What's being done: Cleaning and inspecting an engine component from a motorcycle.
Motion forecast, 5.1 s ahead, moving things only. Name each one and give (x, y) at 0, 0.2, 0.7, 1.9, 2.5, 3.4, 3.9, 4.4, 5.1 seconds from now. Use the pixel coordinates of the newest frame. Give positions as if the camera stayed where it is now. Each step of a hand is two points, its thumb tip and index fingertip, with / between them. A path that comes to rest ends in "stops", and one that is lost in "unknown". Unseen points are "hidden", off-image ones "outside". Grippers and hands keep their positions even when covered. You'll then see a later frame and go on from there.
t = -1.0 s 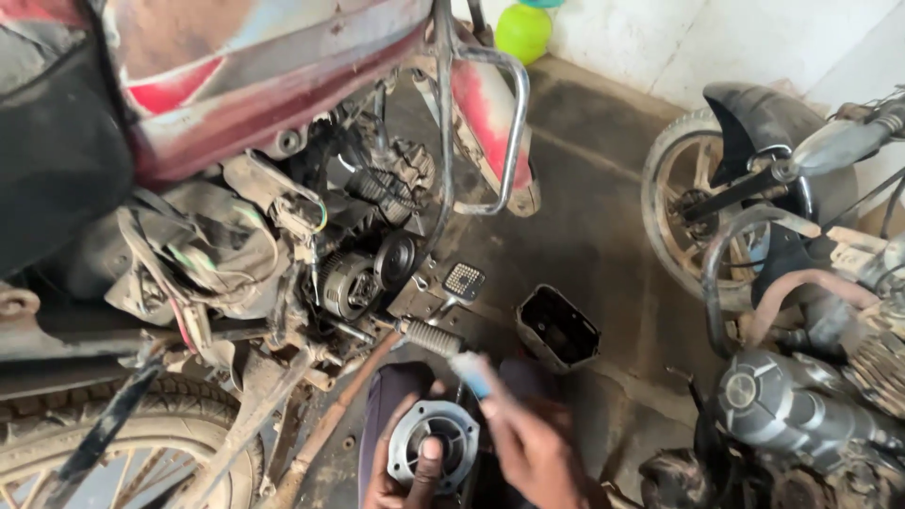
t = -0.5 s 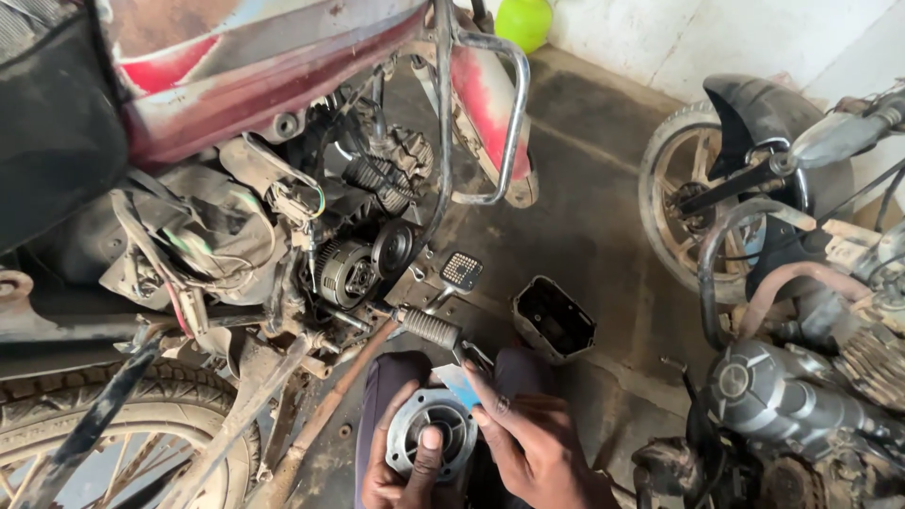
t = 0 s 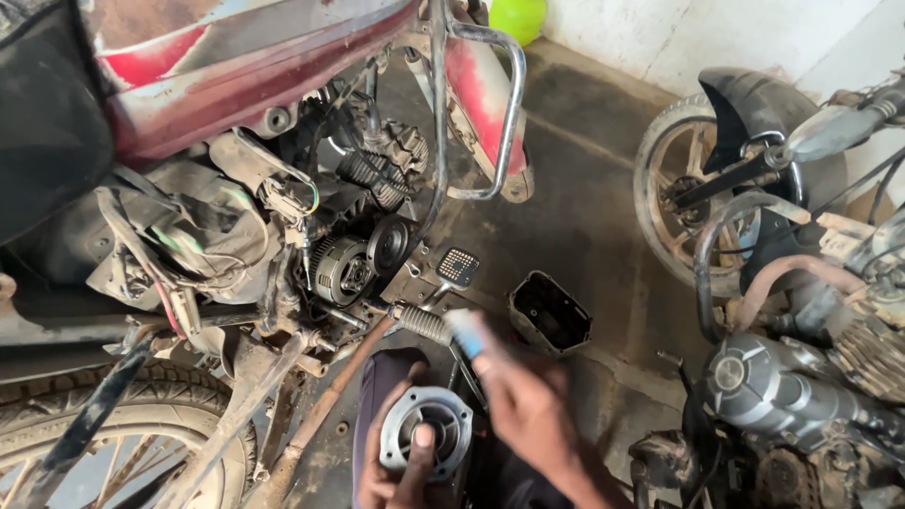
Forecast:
round silver metal engine cover: (426, 434) (420, 435) (426, 437) (406, 425) (412, 456) (402, 436) (402, 450) (423, 432) (409, 432)
blue and silver scraper blade: (465, 334) (459, 377) (458, 371) (447, 406) (479, 327) (424, 391) (441, 385) (458, 378) (434, 374)
left hand: (425, 428)/(402, 391) (422, 435)/(397, 393) (429, 439)/(402, 395) (386, 418)/(365, 407) (370, 446)/(359, 437) (368, 429)/(350, 424) (358, 444)/(336, 444) (387, 443)/(377, 409) (402, 430)/(369, 414)
right hand: (483, 377)/(477, 337) (484, 406)/(480, 359) (482, 402)/(481, 350) (465, 424)/(459, 385) (493, 372)/(490, 325) (453, 418)/(439, 370) (467, 414)/(464, 367) (482, 406)/(478, 358) (460, 416)/(449, 369)

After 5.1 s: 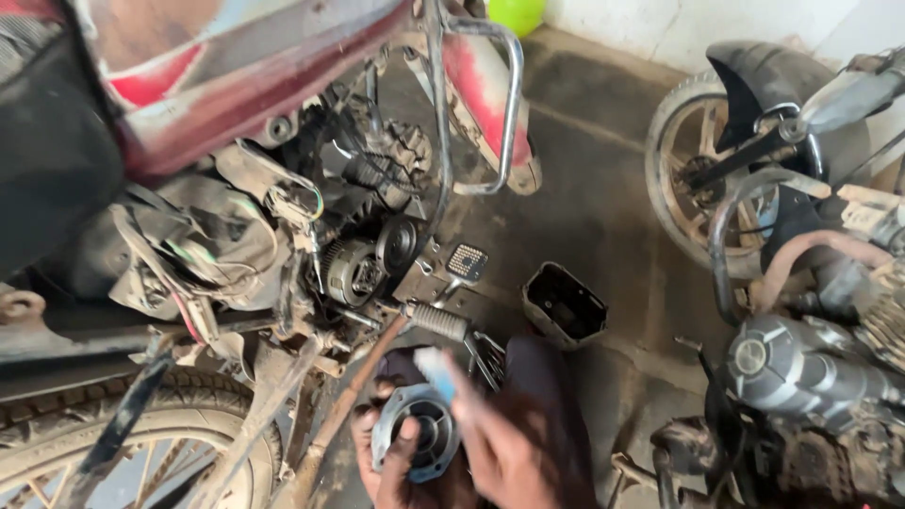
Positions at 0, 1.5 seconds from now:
round silver metal engine cover: (417, 431) (418, 451)
left hand: (410, 429)/(378, 415) (410, 448)/(377, 434)

